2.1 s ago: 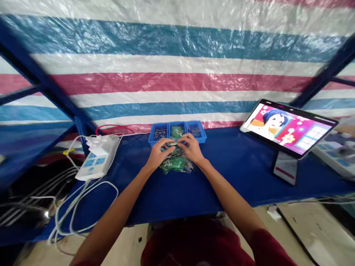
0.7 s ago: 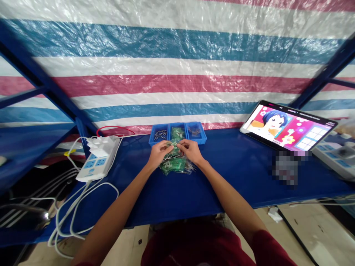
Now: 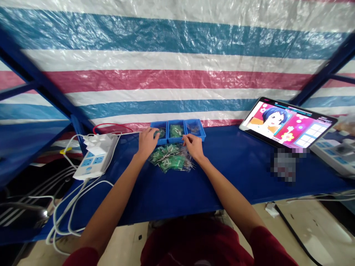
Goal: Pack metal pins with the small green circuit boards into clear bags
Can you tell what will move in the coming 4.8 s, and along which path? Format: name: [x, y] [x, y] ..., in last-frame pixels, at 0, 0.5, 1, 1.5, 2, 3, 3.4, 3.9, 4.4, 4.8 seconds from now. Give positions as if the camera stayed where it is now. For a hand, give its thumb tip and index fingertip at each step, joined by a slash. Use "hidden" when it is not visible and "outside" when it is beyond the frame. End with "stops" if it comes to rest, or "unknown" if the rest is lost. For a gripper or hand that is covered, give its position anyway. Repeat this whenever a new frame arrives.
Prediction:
small clear bag with green circuit board: [161, 133] [163, 130] [177, 132] hidden hidden hidden hidden hidden hidden hidden
small clear bag with green circuit board: hidden hidden hidden [172, 150] [174, 145] stops
left hand: [158, 133]/[160, 131] [161, 133]/[162, 131] [178, 132]/[180, 129] [174, 152]/[172, 146] [170, 144]/[173, 143] [172, 142]/[171, 144] [169, 140]/[170, 141] [171, 141]/[168, 139] [172, 142]/[171, 142] [167, 137]/[170, 143]
right hand: [183, 135]/[182, 142] [182, 137]/[181, 144] [183, 136]/[181, 143] [175, 150]/[175, 146] [178, 140]/[177, 140] [177, 141]/[177, 142] [179, 143]/[174, 142] [179, 141]/[173, 138] [177, 142]/[177, 140] [178, 143]/[176, 143]

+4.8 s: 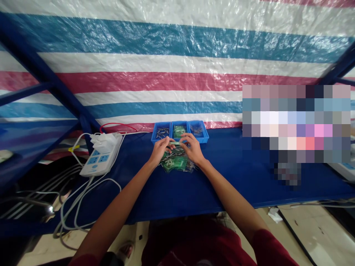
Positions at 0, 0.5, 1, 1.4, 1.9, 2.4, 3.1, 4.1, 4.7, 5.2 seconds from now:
small clear bag with green circuit board: [176, 143] [177, 142] [177, 143] [176, 141] [176, 143] [175, 143] [177, 143] [178, 131] hidden hidden
left hand: [171, 138]/[174, 143] [175, 142]/[172, 138] [175, 142]/[172, 139] [174, 143]/[174, 143] [172, 140]/[173, 141] [174, 141]/[172, 141] [174, 141]/[170, 136] [177, 127]/[177, 127] [172, 142]/[173, 138] [175, 142]/[173, 136]
right hand: [181, 143]/[179, 144] [182, 145]/[177, 142] [182, 142]/[178, 139] [181, 141]/[181, 142] [180, 143]/[178, 143] [180, 143]/[177, 143] [183, 143]/[178, 140] [187, 139]/[185, 139] [183, 144]/[179, 145] [184, 139]/[179, 138]

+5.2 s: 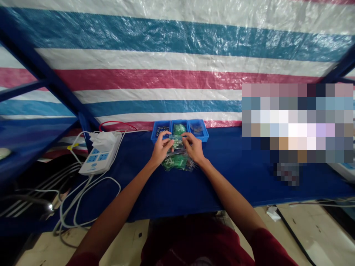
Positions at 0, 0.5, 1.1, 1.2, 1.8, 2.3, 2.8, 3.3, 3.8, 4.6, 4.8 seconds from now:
small clear bag with green circuit board: [177, 140] [176, 142] [176, 140] [176, 140] [176, 140] [177, 127] [181, 131] hidden hidden hidden hidden
small clear bag with brownish part: hidden hidden hidden hidden hidden hidden hidden [177, 152] [177, 139] [178, 144] [178, 145]
left hand: [175, 141]/[173, 135] [174, 141]/[175, 141] [173, 144]/[177, 139] [175, 143]/[175, 144] [175, 144]/[176, 139] [178, 127]/[176, 122] [182, 129]/[181, 131] [178, 159]/[178, 155] [176, 136]/[177, 136] [177, 143]/[176, 143] [178, 146]/[177, 146]
right hand: [184, 138]/[179, 137] [179, 142]/[178, 141] [181, 140]/[179, 140] [181, 140]/[180, 142] [180, 141]/[179, 142] [189, 134]/[187, 137] [188, 137]/[186, 139] [185, 144]/[182, 145] [180, 141]/[179, 143] stops

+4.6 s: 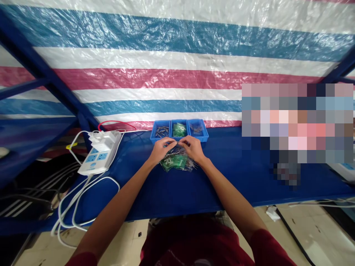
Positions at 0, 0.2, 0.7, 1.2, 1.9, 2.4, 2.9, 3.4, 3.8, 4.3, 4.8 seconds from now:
small clear bag with brownish part: [177, 144] [178, 145] [177, 144] [177, 142] [192, 135] [196, 131] stops
thin metal pin: hidden hidden hidden hidden hidden [176, 152] [178, 144] [176, 143] [176, 141] [172, 140] [171, 144]
left hand: [176, 143]/[176, 143] [177, 146]/[176, 146] [176, 143]/[173, 138] [174, 141]/[172, 139] [169, 138]/[170, 140] [175, 155]/[173, 154] [176, 145]/[176, 145] [174, 143]/[174, 146] [175, 142]/[175, 142] [171, 140]/[169, 142] [175, 144]/[174, 142]
right hand: [179, 142]/[179, 144] [179, 142]/[179, 145] [180, 145]/[175, 142] [181, 144]/[176, 138] [188, 135]/[187, 141] [180, 153]/[178, 152] [182, 145]/[181, 146] [178, 142]/[178, 144] [179, 139]/[180, 148] [182, 136]/[180, 142] [183, 136]/[181, 142]

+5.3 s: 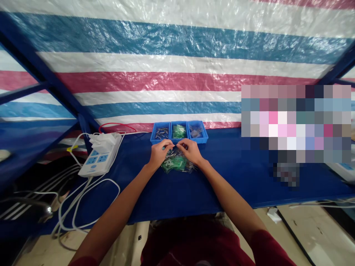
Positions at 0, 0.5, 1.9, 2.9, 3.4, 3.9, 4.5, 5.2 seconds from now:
thin metal pin: [172, 146] [172, 144] [172, 145] [168, 143] [163, 138] [161, 132] hidden hidden
left hand: [174, 144]/[174, 146] [173, 143]/[173, 148] [174, 145]/[175, 141] [171, 142]/[170, 144] [164, 138]/[165, 137] [159, 133]/[160, 130] [161, 134]/[160, 127] [174, 151]/[175, 153]
right hand: [177, 145]/[177, 147] [176, 144]/[176, 147] [176, 144]/[176, 148] [183, 137]/[183, 148] stops

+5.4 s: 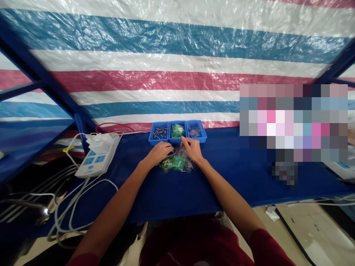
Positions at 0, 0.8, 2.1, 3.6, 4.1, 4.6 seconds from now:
thin metal pin: [172, 151] [174, 144] [174, 142] [170, 140] stops
left hand: [172, 149]/[174, 152] [172, 144]/[171, 143] [172, 143]/[171, 145] [170, 142]/[172, 141] stops
right hand: [182, 137]/[182, 148] [177, 143]/[176, 146] [175, 144]/[176, 148] unknown

